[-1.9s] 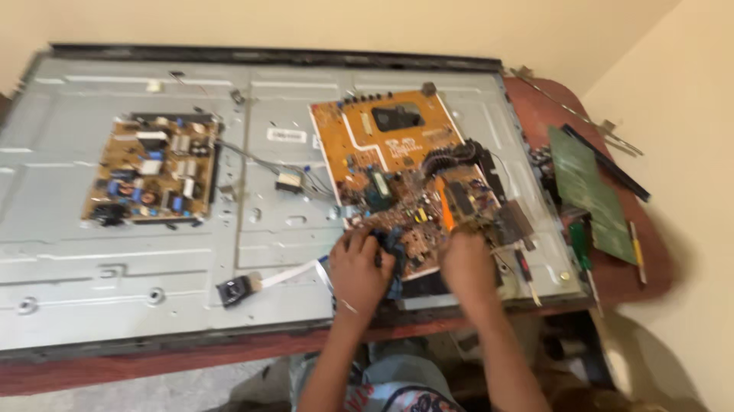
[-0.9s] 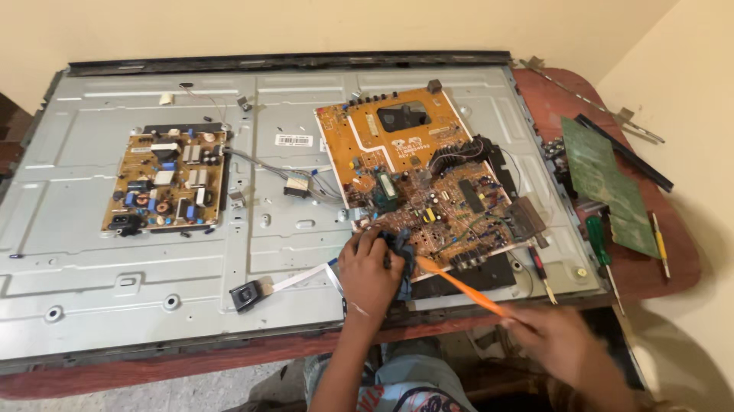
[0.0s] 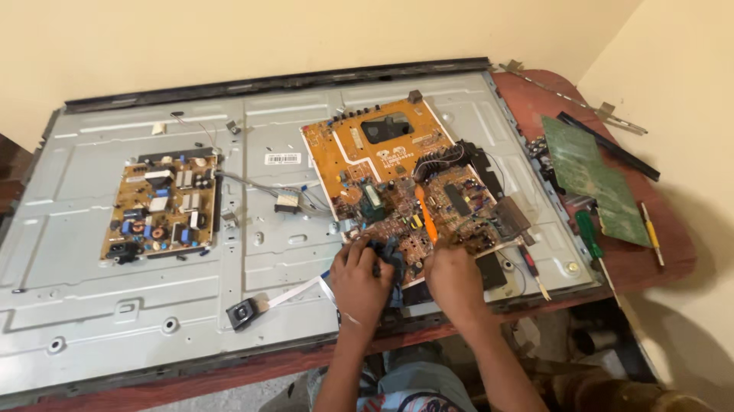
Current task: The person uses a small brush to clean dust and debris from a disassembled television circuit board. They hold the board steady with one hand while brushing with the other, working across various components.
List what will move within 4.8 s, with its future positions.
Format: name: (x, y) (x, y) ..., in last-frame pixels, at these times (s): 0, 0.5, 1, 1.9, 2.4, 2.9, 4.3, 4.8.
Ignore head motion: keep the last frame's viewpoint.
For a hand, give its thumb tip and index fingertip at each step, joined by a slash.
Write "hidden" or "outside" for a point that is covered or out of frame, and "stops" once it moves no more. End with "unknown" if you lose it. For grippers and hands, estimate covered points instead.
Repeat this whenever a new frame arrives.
orange toothbrush: (428, 220) (443, 289) (463, 275) (487, 241) (422, 220) (459, 274) (472, 242) (415, 239)
right hand: (435, 251)/(442, 255) (475, 320)/(471, 302) (513, 287)/(505, 285) (514, 266)/(517, 254) (426, 257)/(434, 255) (484, 303)/(487, 289) (490, 272)/(493, 276) (428, 271)/(442, 262)

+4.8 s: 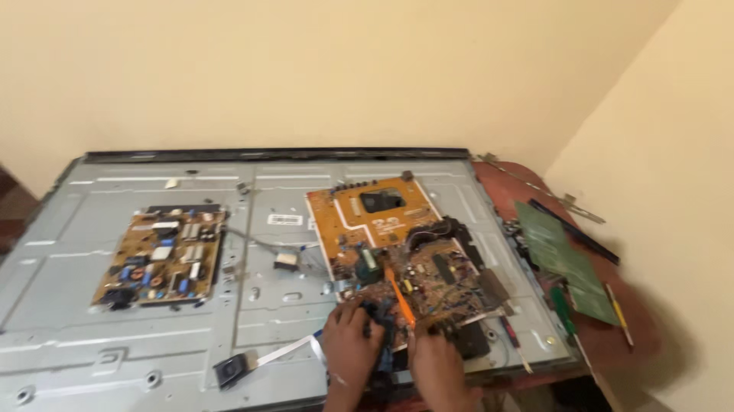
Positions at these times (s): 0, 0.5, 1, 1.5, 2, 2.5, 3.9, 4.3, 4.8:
orange toothbrush: (401, 300) (443, 340) (449, 309) (402, 301) (474, 335) (453, 304) (436, 303) (408, 311) (469, 338)
right hand: (413, 333)/(426, 324) (480, 369)/(478, 364) (471, 340)/(478, 344) (422, 328)/(430, 336) (502, 378)/(504, 369) (473, 327)/(475, 325) (449, 331)/(456, 338) (428, 339)/(440, 342) (489, 370)/(498, 376)

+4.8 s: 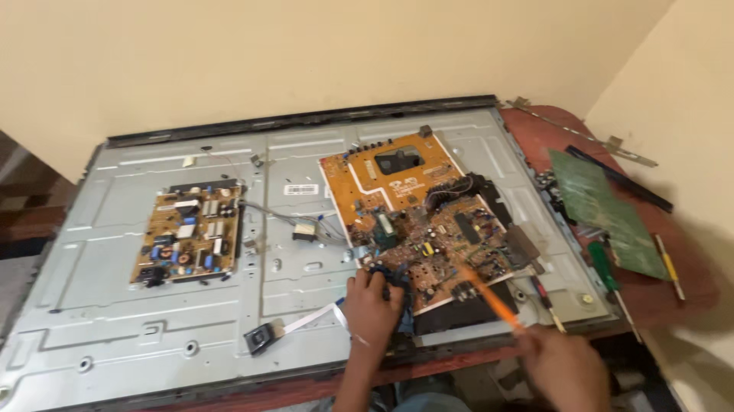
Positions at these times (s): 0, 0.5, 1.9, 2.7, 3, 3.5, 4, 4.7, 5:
orange toothbrush: (492, 300) (438, 243) (485, 290) (425, 263) (438, 306) (483, 316) (500, 294) (460, 299) (479, 308)
right hand: (513, 331)/(524, 337) (445, 267)/(455, 279) (505, 324)/(512, 326) (434, 286)/(447, 304) (462, 333)/(468, 330) (518, 351)/(525, 346) (530, 320)/(533, 324) (485, 330)/(487, 331) (507, 335)/(508, 319)

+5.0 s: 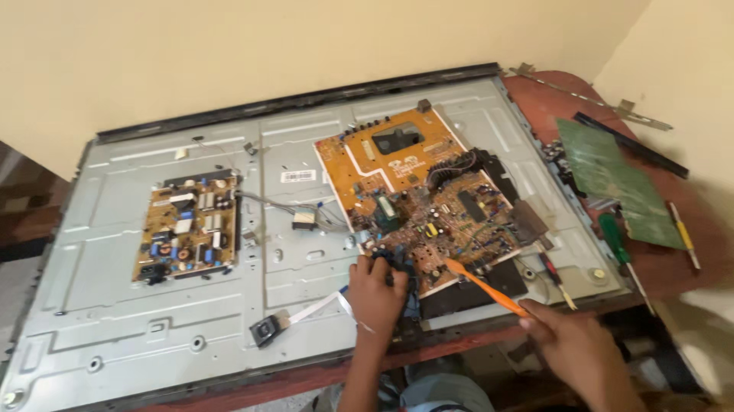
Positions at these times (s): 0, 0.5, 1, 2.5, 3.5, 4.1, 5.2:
orange toothbrush: (491, 291) (464, 223) (454, 276) (464, 229) (461, 230) (447, 241) (458, 301)
left hand: (393, 271)/(385, 272) (396, 270)/(387, 272) (393, 268)/(386, 271) (388, 269)/(380, 269) (384, 271)/(378, 273) (370, 276)/(362, 278) (394, 263)/(384, 264)
right hand: (521, 318)/(521, 301) (483, 253)/(482, 254) (483, 313)/(482, 302) (477, 264)/(478, 262) (475, 269)/(475, 275) (461, 271)/(464, 255) (486, 341)/(486, 329)

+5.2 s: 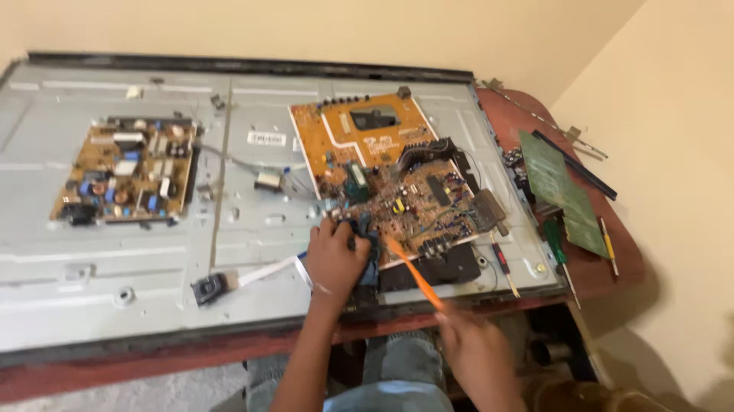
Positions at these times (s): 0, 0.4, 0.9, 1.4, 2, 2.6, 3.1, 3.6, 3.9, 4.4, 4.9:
orange toothbrush: (417, 277) (450, 224) (398, 227) (441, 254) (425, 209) (443, 263) (424, 205) (406, 261) (425, 271) (467, 233) (424, 213)
left hand: (358, 238)/(348, 238) (359, 238)/(349, 238) (356, 238)/(347, 237) (360, 232)/(349, 228) (360, 241)/(350, 241) (361, 239)/(352, 240) (361, 242)/(352, 240) (361, 240)/(351, 239) (362, 239)/(353, 238) (364, 241)/(355, 237) (367, 245)/(366, 234)
right hand: (439, 316)/(439, 305) (460, 256)/(467, 258) (408, 269)/(415, 257) (469, 291)/(472, 277) (438, 238)/(441, 240) (470, 299)/(470, 289) (431, 230)/(439, 237) (430, 293)/(434, 288) (454, 305)/(455, 292) (484, 264)/(489, 264) (438, 246)/(438, 233)

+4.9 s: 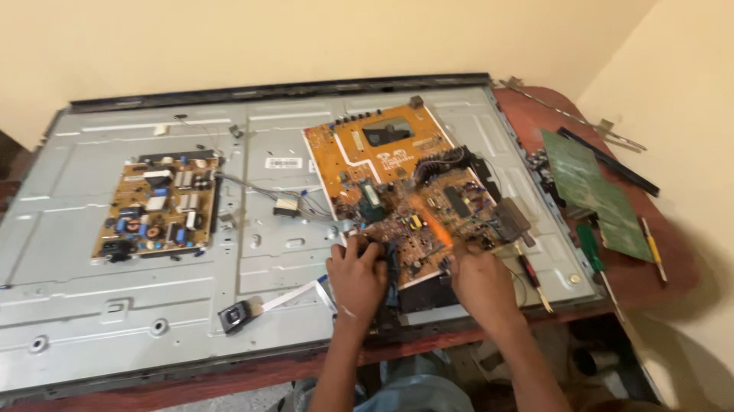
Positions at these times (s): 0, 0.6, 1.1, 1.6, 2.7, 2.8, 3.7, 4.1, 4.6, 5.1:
orange toothbrush: (437, 227) (451, 256) (435, 213) (447, 273) (428, 290) (457, 284) (475, 272) (433, 225) (440, 268) (440, 268)
left hand: (379, 263)/(377, 252) (388, 265)/(380, 265) (388, 253)/(378, 261) stops
right hand: (454, 261)/(453, 247) (484, 290)/(471, 266) (451, 250)/(449, 224) (481, 312)/(471, 280) (464, 336)/(455, 305) (480, 329)/(474, 296) (499, 316)/(500, 297) (446, 261)/(450, 263) (471, 328)/(460, 282) (463, 318)/(461, 287)

